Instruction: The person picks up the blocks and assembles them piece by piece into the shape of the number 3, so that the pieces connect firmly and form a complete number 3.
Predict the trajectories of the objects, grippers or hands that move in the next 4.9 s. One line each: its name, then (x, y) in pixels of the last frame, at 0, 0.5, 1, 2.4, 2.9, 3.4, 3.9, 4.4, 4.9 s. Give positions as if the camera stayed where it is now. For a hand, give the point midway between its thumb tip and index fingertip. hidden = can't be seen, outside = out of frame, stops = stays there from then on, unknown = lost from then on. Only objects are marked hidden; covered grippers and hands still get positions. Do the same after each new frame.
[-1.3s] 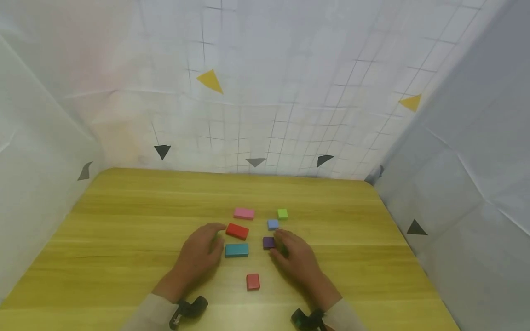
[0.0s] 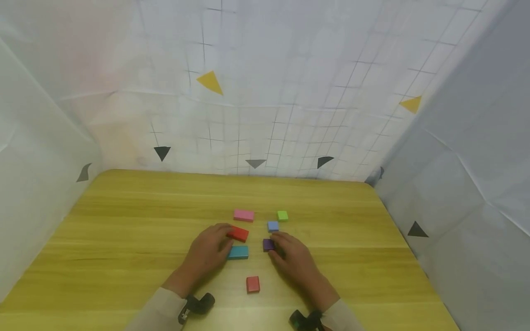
purple square block: (268, 245) (268, 245) (266, 243) (262, 237) (259, 235) stops
right hand: (275, 245) (274, 245) (272, 244) (269, 238) (266, 236) stops

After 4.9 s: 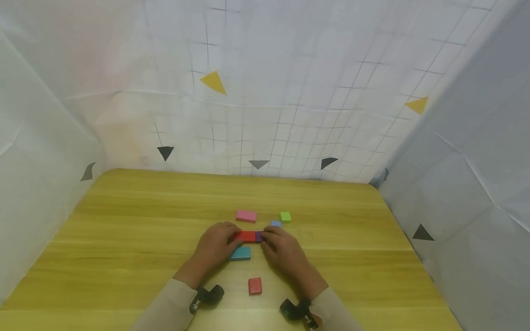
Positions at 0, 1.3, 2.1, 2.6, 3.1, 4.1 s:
right hand: (267, 239) (273, 235) (282, 227) (282, 228) (282, 226) (275, 226)

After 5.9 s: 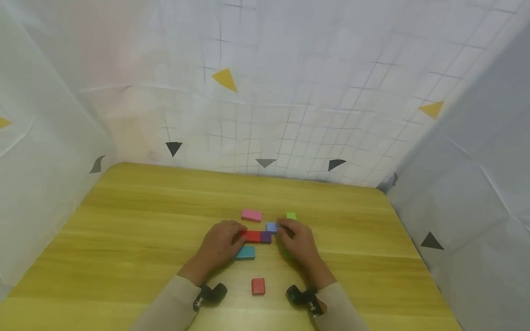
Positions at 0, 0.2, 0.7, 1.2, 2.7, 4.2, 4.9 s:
right hand: (283, 226) (283, 227) (285, 230) (290, 236) (299, 252) (296, 255) (292, 254)

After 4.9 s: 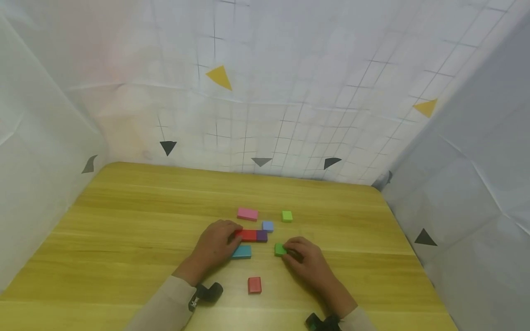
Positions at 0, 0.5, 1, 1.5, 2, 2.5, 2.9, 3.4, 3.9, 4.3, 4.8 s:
green square block: (280, 250) (277, 250) (270, 250) stops
right hand: (288, 253) (285, 252) (279, 252) stops

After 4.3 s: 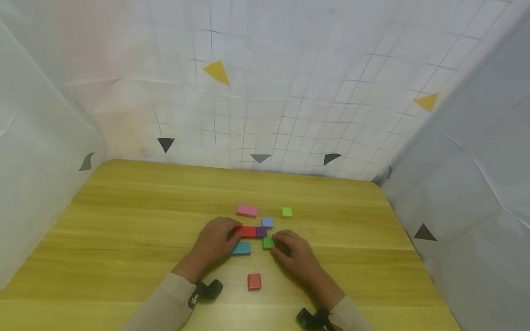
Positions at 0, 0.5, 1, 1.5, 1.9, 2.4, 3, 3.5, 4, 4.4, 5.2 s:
red square block: (254, 281) (254, 281) (254, 281) (254, 281) (254, 283) (254, 283) (255, 279) (257, 274) (260, 268) (262, 266) (264, 260)
right hand: (277, 245) (278, 245) (280, 248) (263, 273) (260, 282) (260, 286) (262, 285) (264, 281) (266, 275) (266, 271) (269, 265)

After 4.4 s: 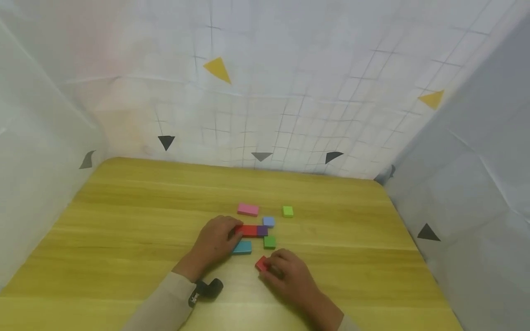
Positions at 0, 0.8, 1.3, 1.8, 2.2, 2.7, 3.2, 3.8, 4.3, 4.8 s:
left hand: (248, 229) (248, 229) (248, 229) (248, 228) (248, 228) (247, 228) (246, 227) (252, 243) (252, 249) (252, 255)
right hand: (266, 270) (269, 265) (269, 263) stops

